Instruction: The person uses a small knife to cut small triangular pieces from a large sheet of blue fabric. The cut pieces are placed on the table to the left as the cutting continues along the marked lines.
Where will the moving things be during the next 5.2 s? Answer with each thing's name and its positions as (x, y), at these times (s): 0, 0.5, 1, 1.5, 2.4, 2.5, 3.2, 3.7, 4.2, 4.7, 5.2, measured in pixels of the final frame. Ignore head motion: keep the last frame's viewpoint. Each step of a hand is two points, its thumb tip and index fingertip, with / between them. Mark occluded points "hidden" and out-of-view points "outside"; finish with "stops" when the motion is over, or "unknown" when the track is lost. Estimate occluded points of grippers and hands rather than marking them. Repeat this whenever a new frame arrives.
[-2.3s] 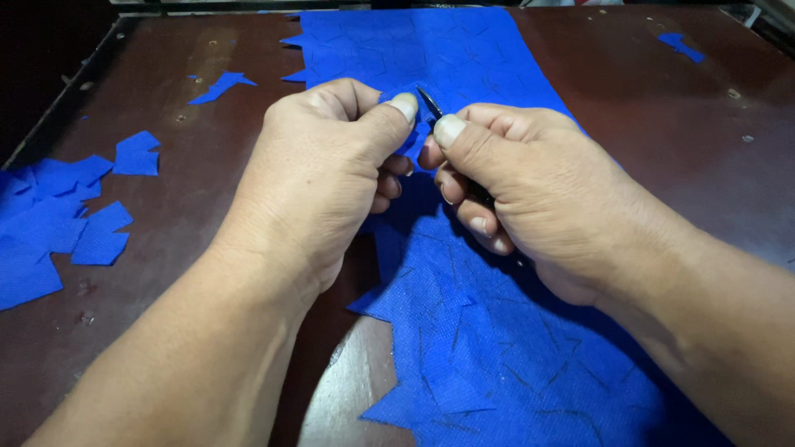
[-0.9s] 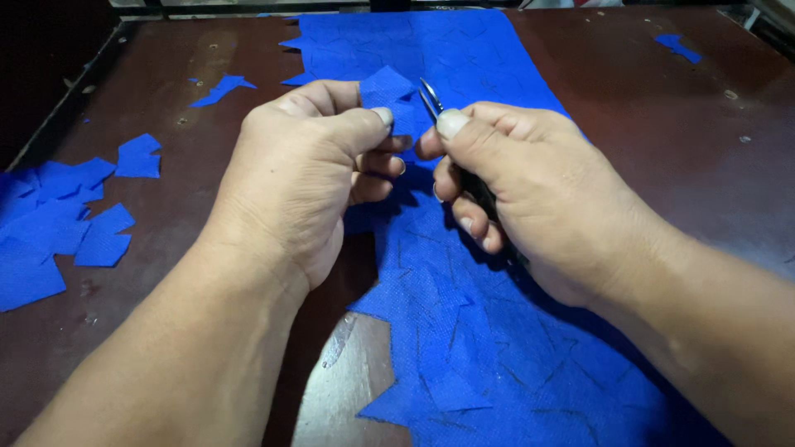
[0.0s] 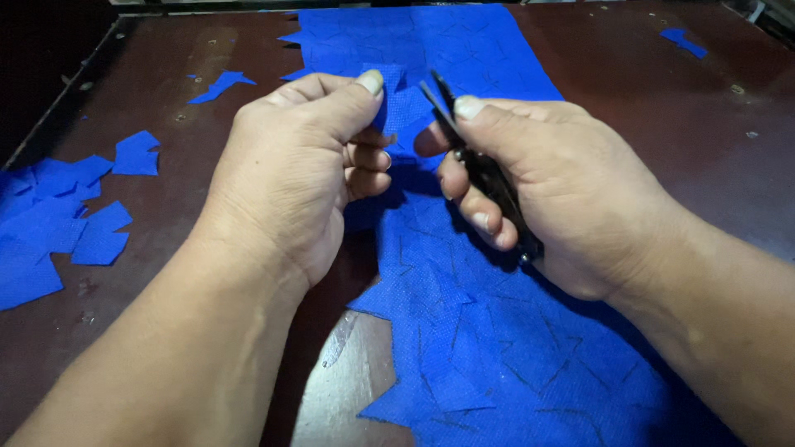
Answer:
small notched blue fabric piece: (395, 99) (419, 111) (420, 105) (407, 97) (430, 116) (432, 115) (417, 94) (424, 94) (426, 94) (433, 105) (431, 92)
left hand: (379, 74)/(368, 108) (414, 112)/(398, 118) (397, 90)/(393, 114) (391, 86)/(388, 106) (426, 102)/(411, 139) (425, 103)/(412, 140) (397, 102)/(379, 99) (410, 103)/(393, 106) (410, 103)/(395, 127) (425, 112)/(411, 143) (409, 97)/(397, 122)
right hand: (458, 96)/(429, 141) (460, 95)/(442, 147) (452, 106)/(439, 175) (440, 110)/(437, 188) (448, 102)/(446, 160) (450, 102)/(452, 160) (457, 98)/(432, 147) (446, 105)/(444, 169) (446, 108)/(452, 164) (447, 105)/(449, 157) (460, 99)/(435, 147)

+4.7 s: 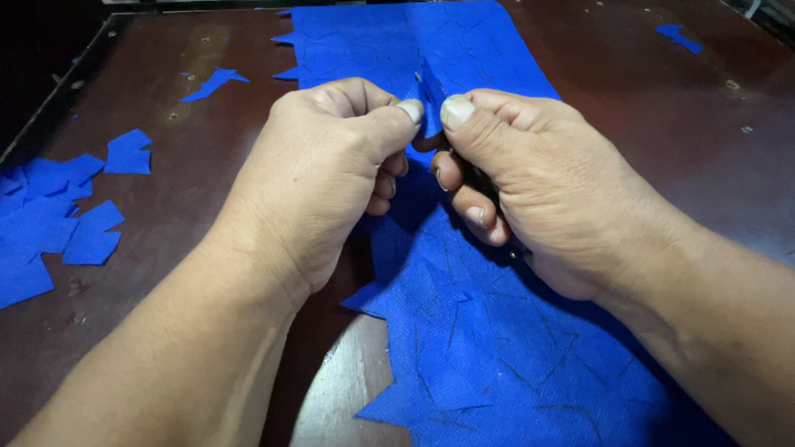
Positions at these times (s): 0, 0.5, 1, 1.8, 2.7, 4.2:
black thread snips: (473, 174) (480, 172) (472, 172) (473, 172) (495, 154) (490, 164)
small notched blue fabric piece: (426, 99) (424, 86) (427, 97) (432, 102) (399, 93) (383, 118)
left hand: (419, 107)/(404, 138) (402, 92)/(390, 117) (415, 97)/(399, 133) (424, 103)/(405, 143) (394, 110)/(354, 89) (369, 90)/(360, 66)
right hand: (440, 99)/(443, 152) (454, 93)/(429, 142) (444, 99)/(451, 156) (445, 101)/(446, 141) (485, 83)/(442, 103) (473, 94)/(442, 121)

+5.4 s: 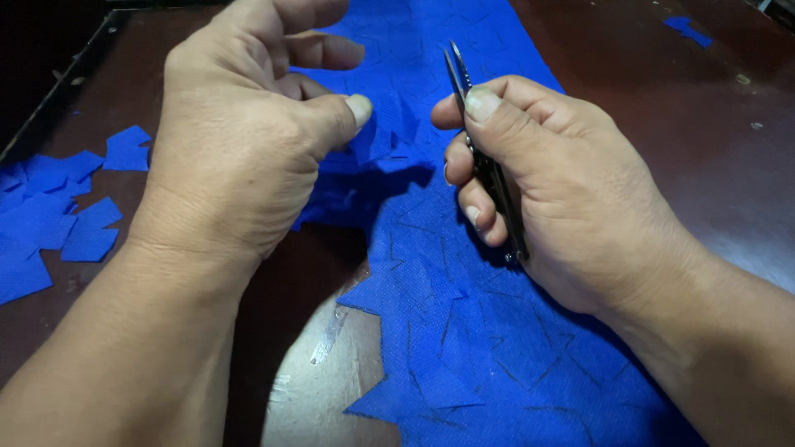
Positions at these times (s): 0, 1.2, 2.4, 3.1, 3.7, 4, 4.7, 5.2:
black thread snips: (484, 161) (491, 159) (481, 167) (476, 169) (473, 172) stops
small notched blue fabric piece: (383, 124) (385, 112) (375, 66) (388, 69) (394, 68) (392, 72) stops
left hand: (363, 101)/(349, 6) (362, 99)/(337, 11) (384, 93)/(349, 74) (392, 71)/(364, 101) (404, 79)/(374, 114) (404, 80)/(371, 113) (391, 77)/(362, 105) (399, 80)/(370, 108)
right hand: (465, 93)/(438, 117) (477, 92)/(448, 113) (466, 92)/(425, 108) (462, 91)/(425, 133) (453, 96)/(429, 134) (452, 97)/(423, 138) (455, 91)/(422, 134) (447, 95)/(425, 139)

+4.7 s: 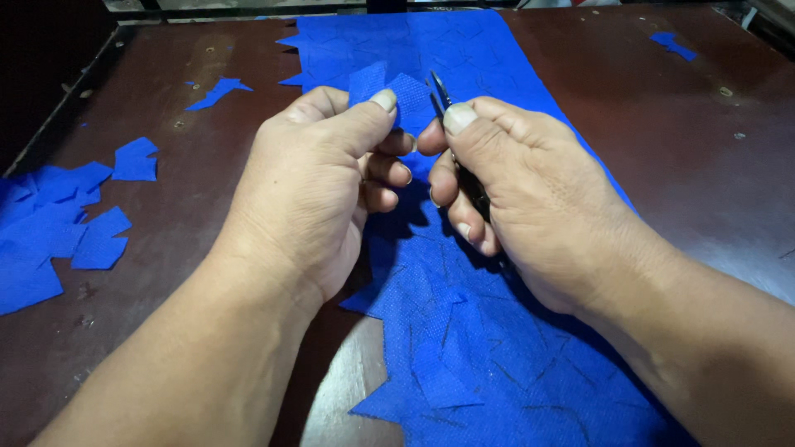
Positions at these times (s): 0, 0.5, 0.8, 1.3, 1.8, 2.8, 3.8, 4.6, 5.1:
black thread snips: (470, 180) (467, 182) (482, 167) (475, 177) (465, 176) (481, 156) (526, 110) (535, 78) (518, 93)
large blue fabric sheet: (450, 247) (450, 247) (450, 247) (450, 247) (450, 247) (461, 231) (491, 197) (511, 198) (507, 192)
small notched blue fabric piece: (390, 91) (392, 92) (381, 95) (241, 129) (46, 197) (46, 197) hidden hidden hidden
left hand: (391, 93)/(364, 120) (399, 96)/(372, 122) (388, 109)/(359, 97) (231, 128)/(229, 113) (42, 145)/(58, 102) (403, 246)/(357, 176) (395, 180)/(356, 136) (359, 172)/(343, 140) (362, 154)/(324, 149)
right hand: (452, 107)/(421, 146) (444, 111)/(424, 151) (479, 94)/(440, 129) (461, 105)/(430, 140) (448, 110)/(421, 142) (453, 83)/(432, 119) (517, 100)/(513, 118) (531, 65)/(521, 83) (500, 106)/(524, 93)

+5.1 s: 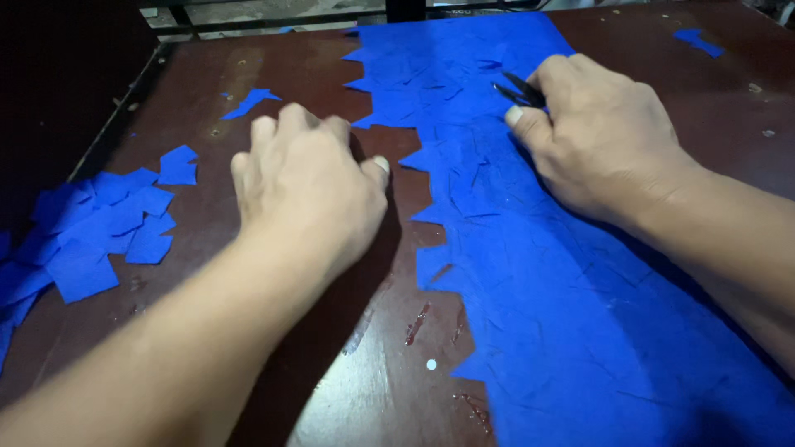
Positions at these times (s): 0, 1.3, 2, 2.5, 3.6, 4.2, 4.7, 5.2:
black thread snips: (532, 96) (593, 115) (642, 187) (605, 97) (567, 226) (563, 222) (560, 217) (559, 214)
large blue fabric sheet: (522, 192) (551, 131) (537, 135) (519, 106) (481, 88) (490, 100) (486, 103) (484, 104)
left hand: (380, 157)/(344, 153) (445, 67)/(444, 84) (431, 96)/(431, 110) (473, 105)/(475, 125) (456, 67)/(457, 106) (476, 79)/(473, 128) (475, 77)/(477, 127) (469, 76)/(470, 120)
right hand: (514, 108)/(538, 95) (597, 137)/(574, 115) (641, 202)/(624, 182) (620, 108)/(590, 84) (549, 144)/(510, 190) (536, 144)/(528, 183) (538, 141)/(530, 178) (536, 138)/(530, 170)

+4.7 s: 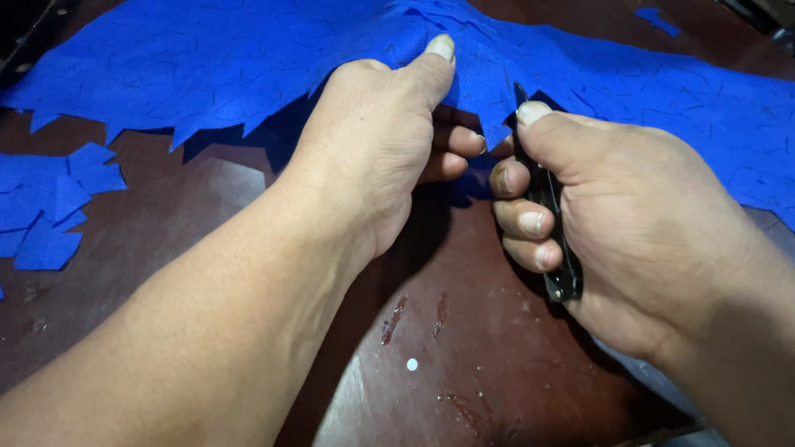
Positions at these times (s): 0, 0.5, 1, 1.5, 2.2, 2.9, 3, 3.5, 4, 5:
black thread snips: (544, 196) (542, 192) (543, 195) (540, 196) (538, 196) (537, 197) (537, 195) (536, 183) (534, 176) (531, 172)
left hand: (451, 36)/(454, 95) (443, 35)/(445, 88) (489, 92)/(449, 100) (489, 100)/(450, 103) (490, 98)/(440, 95) (491, 97)/(447, 100) (493, 99)/(451, 104) (490, 97)/(443, 101) (493, 98)/(448, 110) (498, 101)/(466, 129)
right hand: (520, 112)/(513, 152) (517, 108)/(512, 144) (520, 116)/(504, 147) (516, 120)/(513, 149) (516, 118)/(518, 151) (513, 118)/(520, 153) (515, 117)/(511, 143) (515, 96)/(513, 137) (511, 88)/(510, 131) (508, 102)/(507, 117)

